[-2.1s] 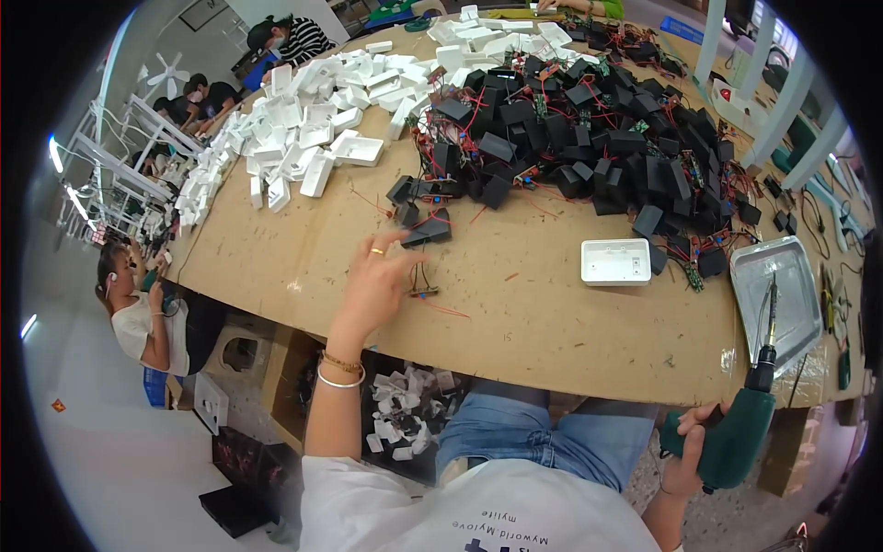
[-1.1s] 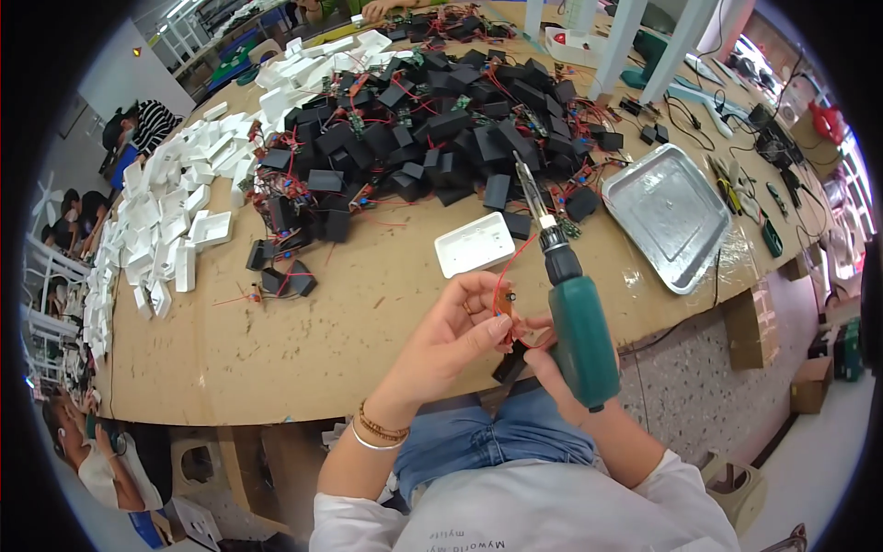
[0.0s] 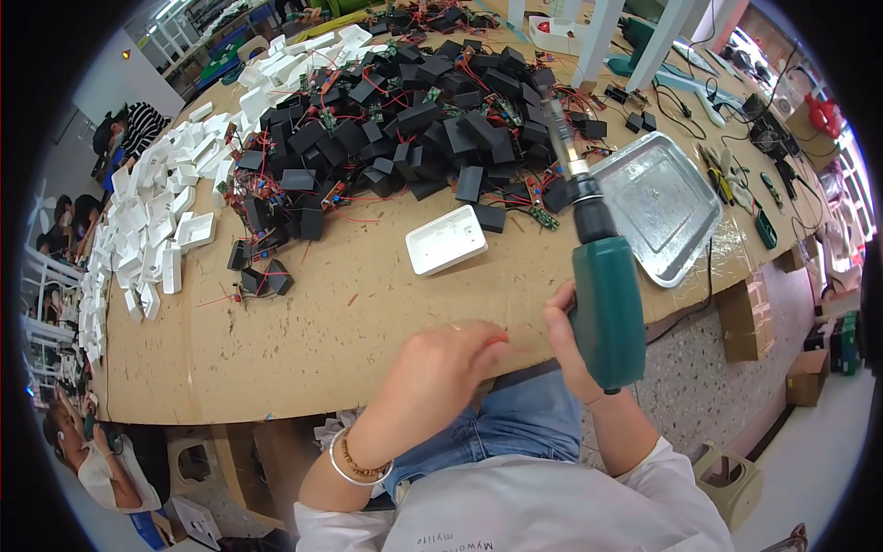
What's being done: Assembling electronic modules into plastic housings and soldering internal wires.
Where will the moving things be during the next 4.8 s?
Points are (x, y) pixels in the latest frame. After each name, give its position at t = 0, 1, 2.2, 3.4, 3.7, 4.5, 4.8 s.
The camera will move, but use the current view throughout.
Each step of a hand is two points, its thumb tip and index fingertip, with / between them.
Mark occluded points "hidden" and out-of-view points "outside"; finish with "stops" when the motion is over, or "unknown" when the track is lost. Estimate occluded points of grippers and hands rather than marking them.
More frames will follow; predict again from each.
green soldering gun: (606, 290) (644, 337) (611, 389) (572, 381) (580, 379) (587, 380) (587, 381)
white plastic housing: (446, 240) (490, 308) (490, 285) stops
black module with circuit board and red wires: (497, 339) (395, 295) (398, 302) stops
left hand: (501, 345)/(495, 339) (491, 328)/(484, 324) (485, 312)/(479, 309) (484, 309)/(478, 302) stops
right hand: (536, 321)/(558, 296) (583, 345)/(600, 332) (561, 416)/(576, 386) (535, 418)/(559, 380) (540, 417)/(558, 391) (552, 414)/(560, 392) (550, 415)/(559, 393)

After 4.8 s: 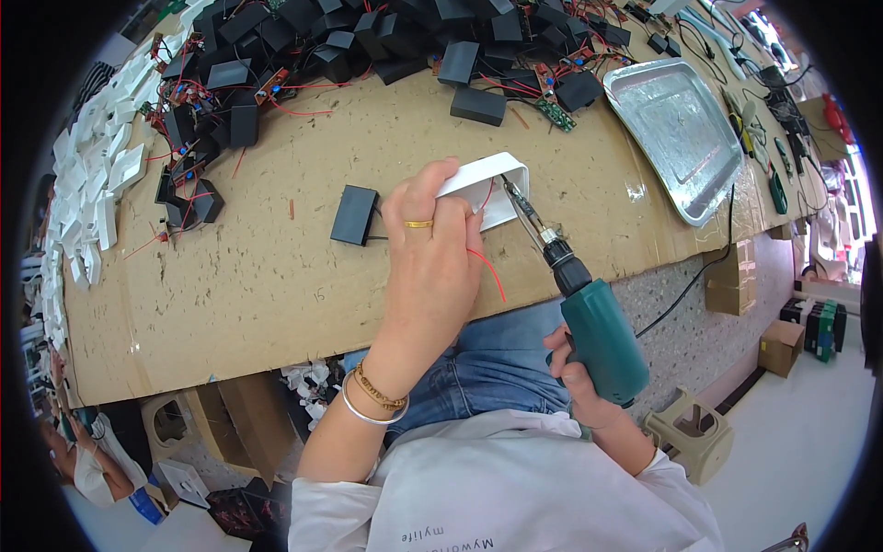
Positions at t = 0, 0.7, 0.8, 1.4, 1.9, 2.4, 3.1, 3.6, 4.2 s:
green soldering gun: (597, 324) (592, 315) (593, 315) (607, 343) (606, 339) (613, 345) (608, 342) (596, 334) (589, 312)
right hand: (550, 365)/(560, 336) (543, 359)/(553, 327) (545, 360)/(557, 325) (556, 376)/(570, 345) (555, 378)/(570, 343) (565, 381)/(577, 341) (554, 379)/(571, 342) (546, 374)/(566, 329) (542, 353)/(556, 320)

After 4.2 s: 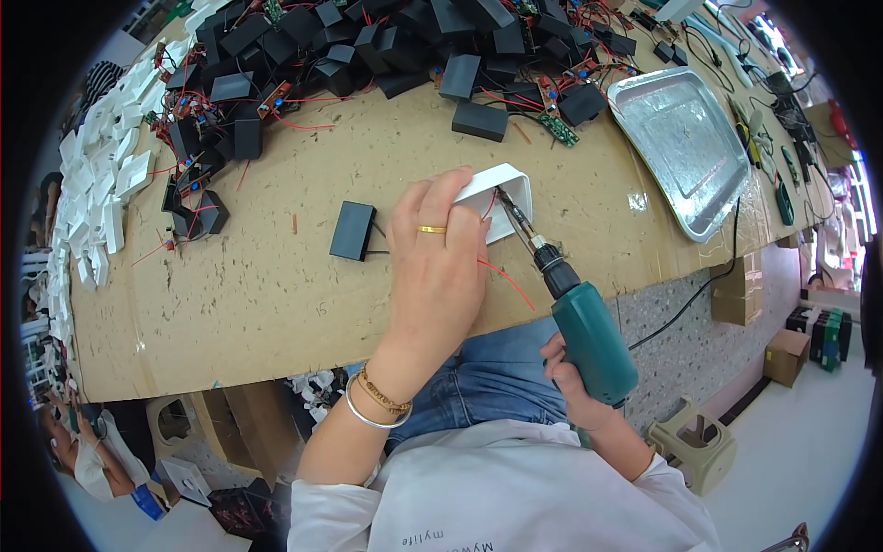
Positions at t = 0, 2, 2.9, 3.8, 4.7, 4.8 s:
green soldering gun: (589, 328) (630, 360) (628, 351) (624, 344) (627, 368) (621, 371)
left hand: (478, 227)/(471, 219) (474, 224)/(470, 224) (483, 277)/(488, 258) (491, 276)/(509, 251) (478, 237)/(469, 238) (479, 234)/(472, 238)
right hand: (541, 368)/(556, 335) (582, 406)/(571, 357) (578, 391)/(574, 350) (579, 383)/(586, 336) (568, 405)/(576, 361) (559, 409)/(572, 363)

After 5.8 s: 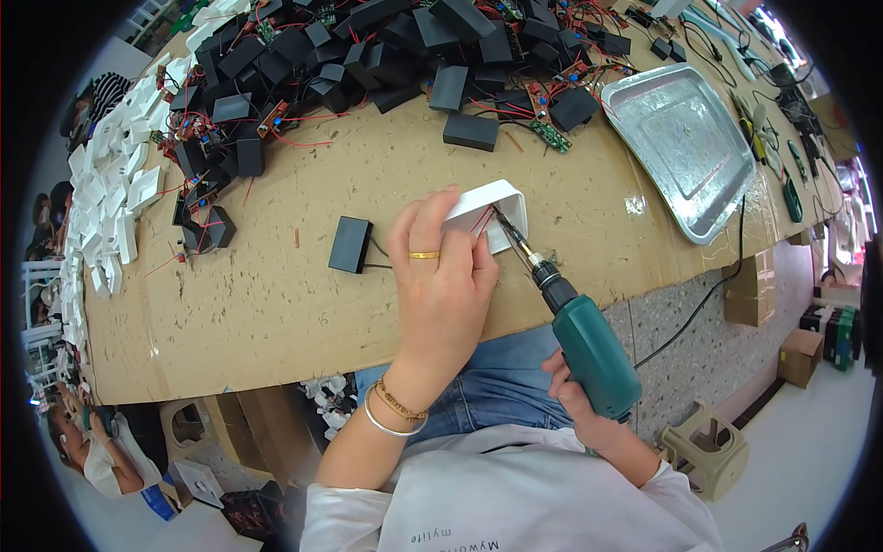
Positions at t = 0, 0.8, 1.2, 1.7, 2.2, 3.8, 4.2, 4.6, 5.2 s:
left hand: (474, 243)/(470, 249) (480, 243)/(474, 237) (480, 243)/(475, 252) (481, 242)/(477, 249) (480, 241)/(476, 244) (480, 241)/(476, 248) (480, 242)/(476, 245) (480, 242)/(476, 241) (481, 243)/(474, 231)
right hand: (545, 388)/(561, 352) (560, 388)/(569, 349) (562, 389)/(567, 357) (571, 391)/(565, 363) (569, 391)/(563, 362) (565, 392)/(565, 348) stops

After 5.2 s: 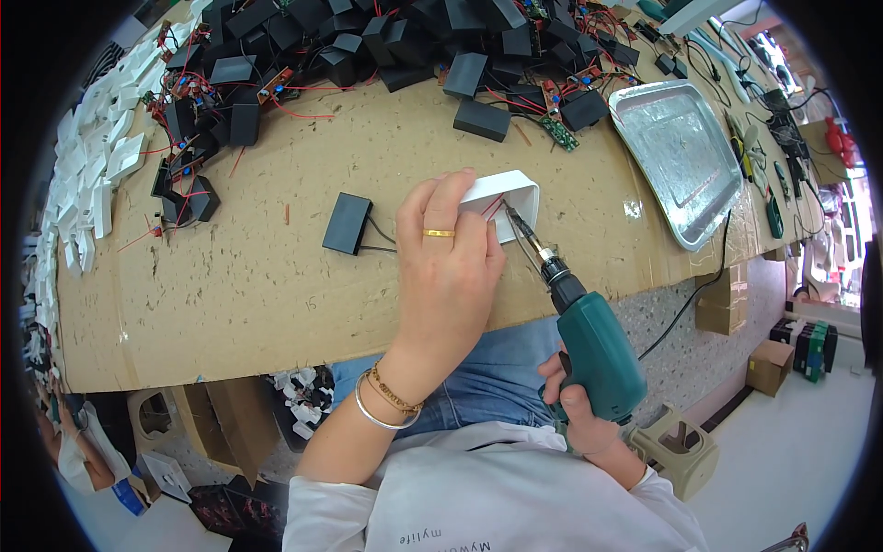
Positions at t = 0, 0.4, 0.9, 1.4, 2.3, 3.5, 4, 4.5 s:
green soldering gun: (596, 339) (597, 337) (600, 341) (599, 346) (664, 366) (585, 344) (594, 343) (597, 343)
left hand: (481, 233)/(477, 220) (481, 233)/(477, 220) (482, 233)/(478, 219) (482, 232)/(477, 220) (481, 234)/(478, 223) (480, 236)/(477, 232) stops
right hand: (553, 389)/(552, 364) (552, 386)/(554, 364) (555, 390)/(555, 381) (551, 392)/(556, 362) (625, 417)/(620, 340) (537, 393)/(552, 359) (544, 391)/(553, 353) (552, 392)/(560, 347)

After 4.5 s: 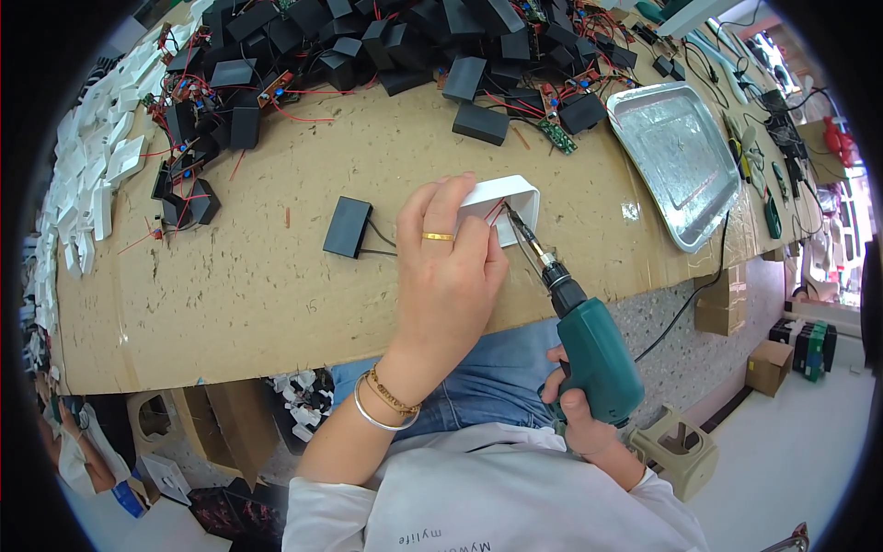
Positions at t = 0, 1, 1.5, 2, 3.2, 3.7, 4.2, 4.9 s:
green soldering gun: (596, 345) (597, 346) (597, 349) (597, 353) (639, 366) (634, 359) (657, 343) (701, 303)
white plastic housing: (495, 213) (496, 212) (496, 212) (496, 213) (496, 213) (492, 212) (485, 215) (242, 279)
black module with circuit board and red wires: (348, 228) (347, 228) (346, 226) (348, 227) (347, 228) (346, 227) (349, 224) (216, 368)
left hand: (480, 236)/(479, 241) (479, 237)/(479, 238) (479, 236)/(479, 241) (481, 237)/(479, 240) (482, 239)/(478, 234) (484, 240)/(477, 229) (471, 267)/(465, 183) (270, 351)/(209, 258)
right hand: (551, 394)/(559, 349) (551, 395)/(554, 368) (555, 397)/(560, 348) (554, 402)/(560, 355) (605, 421)/(588, 342) (605, 417)/(585, 337) (633, 389)/(618, 315) (683, 332)/(675, 278)

